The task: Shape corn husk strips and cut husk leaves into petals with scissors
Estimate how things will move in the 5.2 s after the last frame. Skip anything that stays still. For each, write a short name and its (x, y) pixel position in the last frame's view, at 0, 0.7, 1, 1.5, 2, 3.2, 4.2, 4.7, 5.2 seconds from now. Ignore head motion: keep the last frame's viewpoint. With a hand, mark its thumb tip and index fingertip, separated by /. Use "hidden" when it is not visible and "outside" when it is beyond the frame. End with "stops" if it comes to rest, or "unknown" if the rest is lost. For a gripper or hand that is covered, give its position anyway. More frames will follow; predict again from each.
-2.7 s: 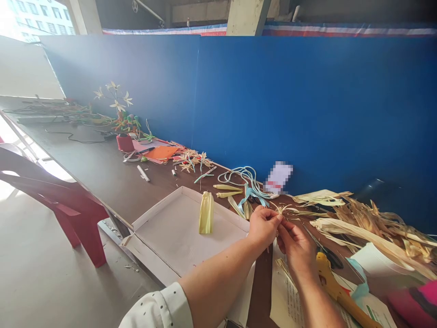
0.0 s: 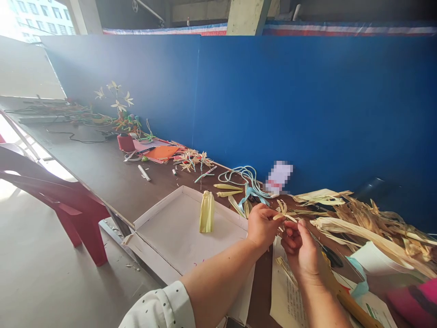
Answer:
small corn husk flower: (283, 213) (286, 215) (286, 214) (287, 217) (288, 218) (292, 230) stops
left hand: (283, 216)/(284, 219) (282, 220)/(284, 226) (281, 220)/(285, 224) (286, 222)/(285, 224) (286, 223)/(288, 224) (294, 234)/(293, 233) (289, 227)/(290, 229) (291, 231)/(291, 233) (290, 229)/(289, 233)
right hand: (303, 221)/(287, 223) (289, 223)/(286, 228) (288, 222)/(285, 228) (305, 219)/(295, 220) (292, 224)/(295, 219) (291, 222)/(294, 228) (296, 221)/(299, 229) (291, 222)/(295, 231) (296, 219)/(294, 226)

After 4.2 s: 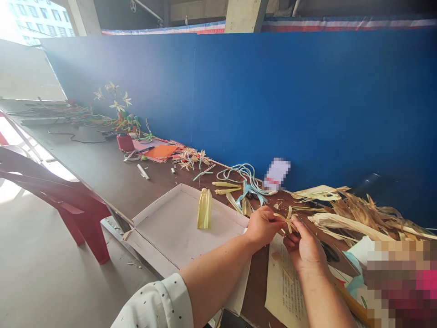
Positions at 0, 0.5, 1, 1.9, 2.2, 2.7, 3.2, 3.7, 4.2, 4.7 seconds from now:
small corn husk flower: (287, 220) (287, 224) (287, 222) (279, 211) (279, 211) (274, 206) (276, 206) (277, 205) (279, 208) (280, 209)
left hand: (285, 223)/(286, 224) (287, 227)/(287, 228) (286, 225)/(285, 228) (281, 214)/(275, 216) (281, 215)/(274, 216) (280, 208)/(270, 214) (283, 209)/(273, 216) (282, 208)/(277, 214) (286, 211)/(279, 217) (283, 213)/(276, 216)
right hand: (292, 216)/(295, 225) (287, 217)/(291, 226) (292, 215)/(289, 222) (279, 219)/(277, 218) (277, 220)/(277, 219) (288, 217)/(286, 217) (285, 217)/(286, 222) (282, 220)/(284, 218) (278, 219)/(277, 218) (273, 222)/(272, 217)

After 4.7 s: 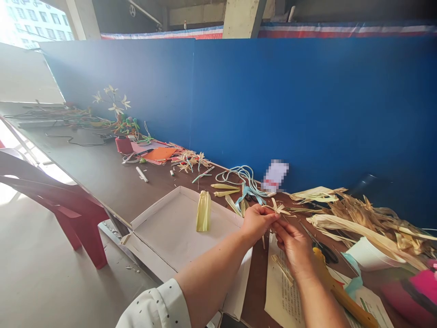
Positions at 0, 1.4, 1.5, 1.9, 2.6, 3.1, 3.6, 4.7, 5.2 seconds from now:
small corn husk flower: (279, 210) (287, 212) (289, 211) (295, 211) (293, 210) (283, 210) (281, 211) (264, 197) (262, 196)
left hand: (281, 215)/(275, 217) (291, 222)/(282, 213) (289, 221)/(283, 214) (287, 227)/(290, 221) (277, 213)/(277, 213) (282, 216)/(279, 214) (281, 215)/(279, 216) (264, 198)/(260, 203) (264, 198)/(258, 203)

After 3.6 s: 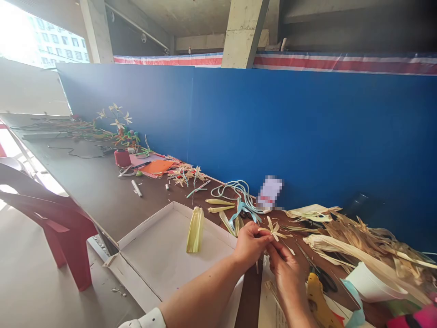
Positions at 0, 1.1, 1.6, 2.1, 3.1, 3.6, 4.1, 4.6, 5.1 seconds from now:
small corn husk flower: (274, 231) (256, 216) (255, 215) (272, 231) (272, 232) (272, 231) (266, 226) (254, 216) (256, 216)
left hand: (274, 237)/(272, 237) (256, 218)/(253, 223) (256, 217)/(251, 222) (275, 234)/(267, 238) (273, 236)/(268, 239) (272, 235)/(268, 239) (265, 228)/(261, 231) (256, 219)/(252, 223) (258, 220)/(254, 225)
right hand: (268, 242)/(265, 240) (294, 245)/(300, 239) (296, 243)/(295, 237) (287, 243)/(291, 241) (282, 244)/(288, 238) (282, 242)/(284, 238) (282, 242)/(282, 237) (283, 240)/(282, 240) (282, 241)/(281, 236)

